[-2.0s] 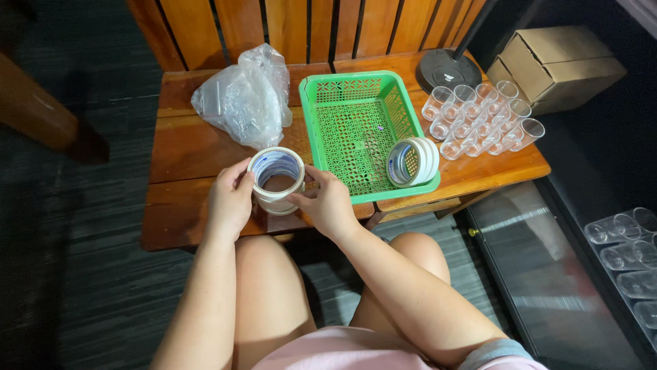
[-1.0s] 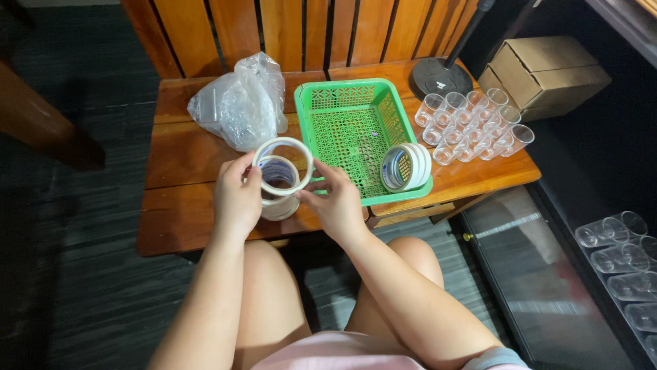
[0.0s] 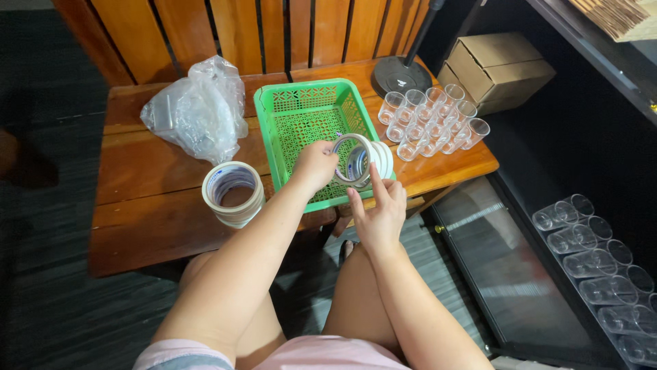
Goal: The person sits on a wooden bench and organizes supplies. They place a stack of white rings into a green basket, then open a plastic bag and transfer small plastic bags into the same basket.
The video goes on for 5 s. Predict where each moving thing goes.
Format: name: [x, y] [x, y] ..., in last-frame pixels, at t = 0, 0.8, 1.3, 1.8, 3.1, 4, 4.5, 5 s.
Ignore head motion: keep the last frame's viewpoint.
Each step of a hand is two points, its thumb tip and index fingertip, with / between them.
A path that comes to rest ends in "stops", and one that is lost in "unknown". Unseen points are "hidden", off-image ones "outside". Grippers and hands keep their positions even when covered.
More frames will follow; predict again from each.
white tape roll: [231, 187] [231, 187] [231, 187] [231, 187] [232, 187] [231, 186] [234, 178] [294, 158]
left hand: [343, 161]/[341, 152] [353, 166]/[347, 157] [356, 168]/[348, 158] [345, 164]/[335, 147] [206, 197]/[202, 181] [206, 198]/[203, 183] [210, 194]/[202, 172] [274, 177]/[268, 150]
right hand: [351, 195]/[374, 172] [350, 198]/[372, 177] [350, 198]/[373, 176] [354, 197]/[370, 176] [238, 230]/[266, 195] [242, 230]/[265, 195] [253, 225]/[271, 187] [305, 211]/[325, 171]

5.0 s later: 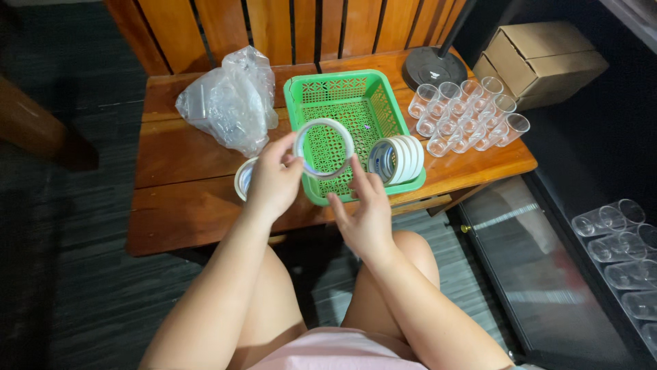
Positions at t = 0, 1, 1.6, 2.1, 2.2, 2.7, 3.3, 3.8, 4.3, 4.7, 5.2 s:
white tape roll: [324, 148] [375, 161] [378, 163] [384, 162] stops
white tape roll: [246, 180] [246, 180] [246, 180] [246, 180] [246, 180] [246, 180] [261, 180] stops
left hand: [303, 166]/[298, 140] [374, 164]/[370, 148] [380, 166]/[369, 150] [366, 163]/[351, 143] [350, 156]/[337, 137] [221, 176]/[216, 162] [239, 190]/[234, 176] [241, 192]/[235, 175] stops
right hand: [332, 202]/[355, 162] [363, 207]/[393, 178] [361, 212]/[396, 180] [364, 210]/[399, 176] [364, 211]/[391, 179] [296, 212]/[301, 188] [266, 227]/[294, 185] [265, 231]/[290, 188] [264, 232]/[289, 191] [261, 235]/[289, 190] [264, 234]/[291, 186]

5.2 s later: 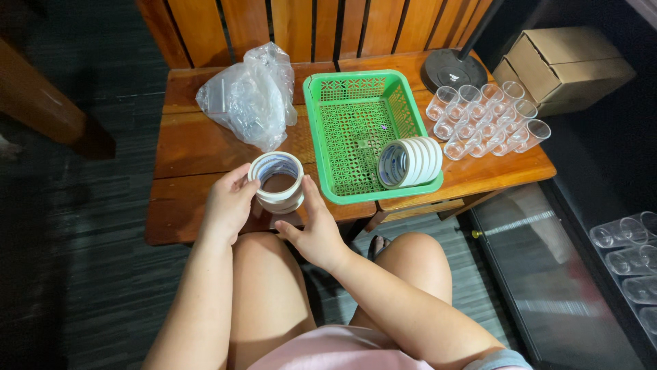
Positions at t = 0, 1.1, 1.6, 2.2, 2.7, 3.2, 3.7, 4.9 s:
white tape roll: [275, 175] [372, 153] [386, 158] [389, 164] [391, 164] stops
left hand: [262, 185]/[251, 168] [350, 170]/[349, 149] [375, 167]/[372, 148] [386, 170]/[378, 155] [390, 171]/[381, 159] [352, 164]/[344, 142] [251, 186]/[243, 173] [262, 188]/[255, 172]
right hand: [279, 229]/[308, 183] [368, 204]/[396, 169] [380, 203]/[404, 177] [379, 206]/[404, 180] [381, 207]/[406, 180] [389, 211]/[403, 191] [302, 244]/[304, 217] [292, 227]/[306, 191]

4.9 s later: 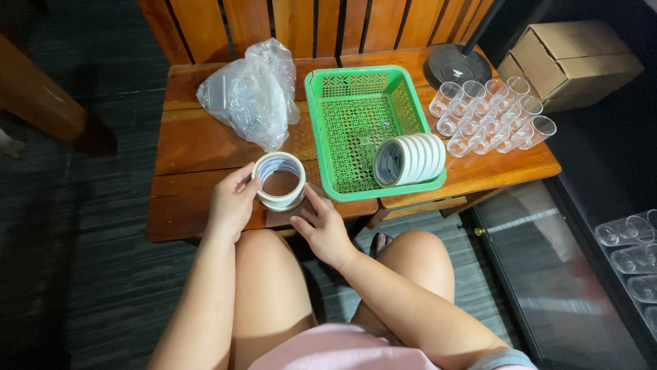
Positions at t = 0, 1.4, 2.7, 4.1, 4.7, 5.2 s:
white tape roll: [278, 176] [357, 153] [384, 163] [390, 162] stops
left hand: [263, 184]/[256, 168] [329, 167]/[331, 142] [382, 168]/[373, 157] [255, 180]/[249, 167] [265, 188]/[258, 173] [270, 185]/[261, 170]
right hand: [293, 224]/[307, 188] [354, 214]/[388, 171] [375, 212]/[404, 175] [294, 232]/[309, 200] [294, 227]/[306, 189] [296, 230]/[306, 190]

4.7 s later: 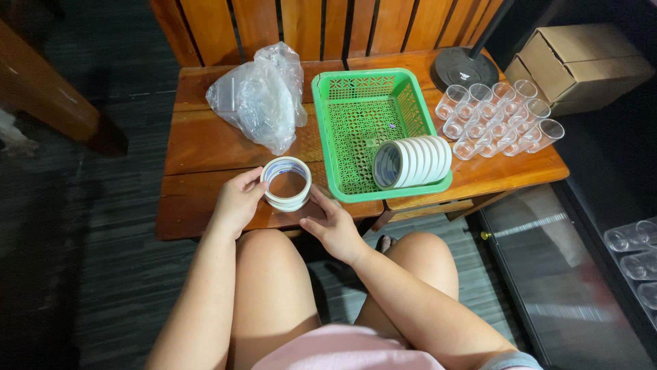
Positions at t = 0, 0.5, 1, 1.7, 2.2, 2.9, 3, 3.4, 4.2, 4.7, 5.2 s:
white tape roll: [285, 179] [286, 178] [286, 179] [316, 170] [377, 157] [382, 163] [383, 163] [383, 164] stops
left hand: [271, 188]/[264, 173] [276, 186]/[267, 170] [272, 190]/[264, 172] [302, 177]/[294, 155] [364, 164]/[359, 140] [380, 166]/[375, 148] [380, 166]/[374, 148] [381, 166]/[374, 149] [315, 153]/[304, 131] [258, 182]/[251, 172] [274, 187]/[266, 177]
right hand: [299, 227]/[311, 190] [300, 230]/[310, 190] [303, 233]/[314, 194] [332, 235]/[350, 190] [369, 221]/[399, 183] [368, 223]/[401, 183] [368, 223]/[401, 184] [368, 224]/[402, 184] [350, 236]/[350, 214] [304, 224]/[317, 202] [304, 224]/[314, 197]

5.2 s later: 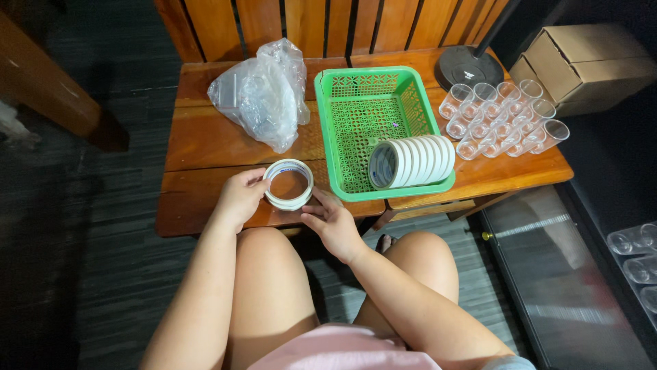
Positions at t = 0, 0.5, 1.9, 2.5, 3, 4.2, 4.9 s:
white tape roll: [287, 182] [287, 180] [373, 156] [379, 163] stops
left hand: [275, 185]/[268, 174] [279, 184]/[269, 175] [363, 142]/[360, 133] [392, 143]/[372, 146] [397, 146]/[377, 151] [262, 174]/[257, 167] [277, 184]/[267, 173]
right hand: [305, 222]/[315, 195] [303, 223]/[315, 194] [361, 224]/[393, 183] [359, 228]/[395, 185] [360, 228]/[397, 187] [317, 237]/[324, 213] [310, 227]/[321, 199]

